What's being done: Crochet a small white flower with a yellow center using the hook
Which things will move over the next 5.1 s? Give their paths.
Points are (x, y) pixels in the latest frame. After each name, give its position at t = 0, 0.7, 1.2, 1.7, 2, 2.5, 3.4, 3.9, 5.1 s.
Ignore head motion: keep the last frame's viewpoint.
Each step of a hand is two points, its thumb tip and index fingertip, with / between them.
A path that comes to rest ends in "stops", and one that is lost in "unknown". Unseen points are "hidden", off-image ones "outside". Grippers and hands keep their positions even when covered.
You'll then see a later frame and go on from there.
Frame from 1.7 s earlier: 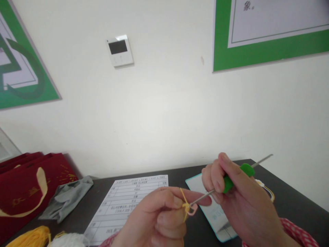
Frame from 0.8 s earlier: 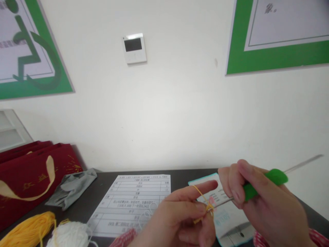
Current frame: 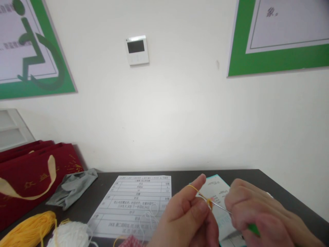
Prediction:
green-handled crochet hook: (255, 231) (250, 194) (222, 217) (264, 227) (308, 238) (251, 188) (275, 204) (232, 224) hidden
yellow yarn crochet piece: (209, 203) (202, 197) (207, 204) (206, 215) (208, 225) (196, 198) (209, 206) (206, 197) (211, 208)
left hand: (208, 198)/(209, 177) (203, 191)/(204, 168) (209, 204)/(220, 186) (199, 210)/(223, 206) (200, 219)/(238, 222) (197, 194)/(209, 185) (206, 203)/(214, 181) (207, 193)/(206, 174) (213, 205)/(222, 190)
right hand: (249, 208)/(244, 236) (242, 171)/(226, 203) (219, 228)/(204, 221) unknown

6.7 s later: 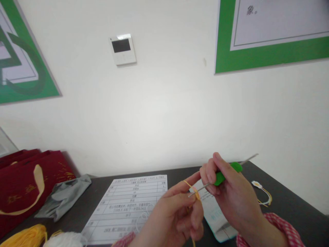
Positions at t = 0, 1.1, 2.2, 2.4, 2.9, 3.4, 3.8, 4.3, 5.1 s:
green-handled crochet hook: (227, 174) (261, 197) (225, 223) (244, 226) (265, 191) (231, 188) (235, 201) (218, 218) (215, 216)
yellow yarn crochet piece: (197, 196) (201, 202) (203, 211) (198, 210) (198, 218) (190, 192) (204, 197) (197, 216) (194, 220)
left hand: (199, 195)/(208, 176) (199, 196)/(207, 182) (201, 204)/(212, 189) (197, 207)/(214, 193) (195, 210)/(221, 205) (194, 185)/(201, 176) (210, 193)/(214, 184) unknown
right hand: (212, 155)/(212, 185) (233, 169)/(236, 208) (226, 237)/(210, 232) outside/(232, 242) (257, 169)/(243, 214) (220, 170)/(205, 193) (208, 200)/(209, 199) (200, 225)/(201, 215) (196, 221)/(201, 218)

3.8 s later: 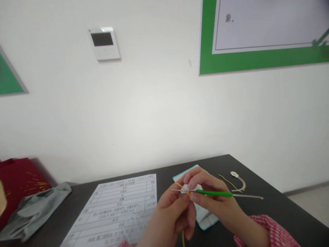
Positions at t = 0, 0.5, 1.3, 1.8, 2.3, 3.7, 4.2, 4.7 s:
green-handled crochet hook: (214, 193) (201, 211) (199, 209) (202, 208) (201, 211) (201, 215) (201, 211) (200, 214)
yellow yarn crochet piece: (188, 193) (183, 211) (180, 216) (182, 216) (181, 216) (179, 213) (183, 210) (182, 211)
right hand: (191, 195)/(192, 195) (185, 220)/(187, 210) (182, 217)/(187, 212) (182, 214)/(189, 210) (181, 213)/(187, 212) (179, 216)/(185, 212) (183, 222)/(186, 209) (180, 219)/(187, 210)

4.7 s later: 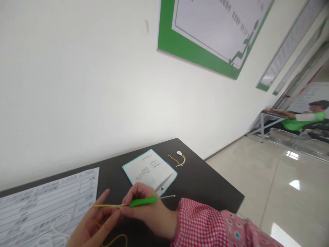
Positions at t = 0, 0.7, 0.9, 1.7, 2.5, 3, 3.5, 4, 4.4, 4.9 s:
yellow yarn crochet piece: (121, 207) (119, 217) (119, 215) (123, 218) (120, 218) (121, 210) (120, 209) (122, 209) (119, 214) (117, 217)
right hand: (116, 219)/(129, 202) (117, 218)/(126, 212) (117, 217)/(125, 212) (119, 221)/(125, 216) (119, 221)/(125, 215) (123, 211)/(128, 211) (120, 209)/(123, 210) (120, 209)/(124, 208) (119, 214)/(124, 212) (118, 214)/(124, 213)

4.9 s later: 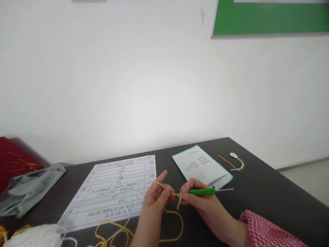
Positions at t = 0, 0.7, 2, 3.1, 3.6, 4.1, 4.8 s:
left hand: (171, 184)/(168, 172) (169, 183)/(163, 168) (185, 194)/(170, 175) (179, 191)/(165, 174) (179, 192)/(164, 173) (177, 193)/(164, 173) (182, 194)/(170, 174)

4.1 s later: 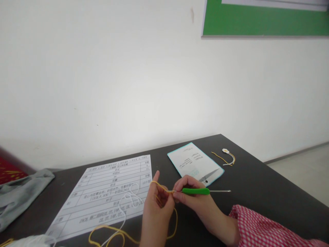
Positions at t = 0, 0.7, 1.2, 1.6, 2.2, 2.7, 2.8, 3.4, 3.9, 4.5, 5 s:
green-handled crochet hook: (196, 191) (199, 184) (200, 185) (198, 185) (200, 184) (200, 184) (200, 184) (199, 185) (198, 185) (197, 186) (195, 187)
left hand: (172, 191)/(160, 172) (178, 192)/(166, 172) (176, 191)/(169, 175) (178, 195)/(170, 174) (175, 194)/(170, 174) (178, 194)/(167, 172) (176, 192)/(166, 171) (175, 192)/(166, 171) (175, 193)/(167, 171) (170, 190)/(171, 179) (163, 184)/(161, 170)
right hand: (173, 195)/(178, 194) (177, 190)/(183, 189) (178, 190)/(181, 189) (177, 189)/(179, 193) (179, 194)/(182, 192) (179, 193)/(182, 190) (179, 191)/(182, 190) (179, 191)/(181, 191) (178, 195)/(181, 192) (178, 195)/(181, 191) (174, 190)/(180, 190)

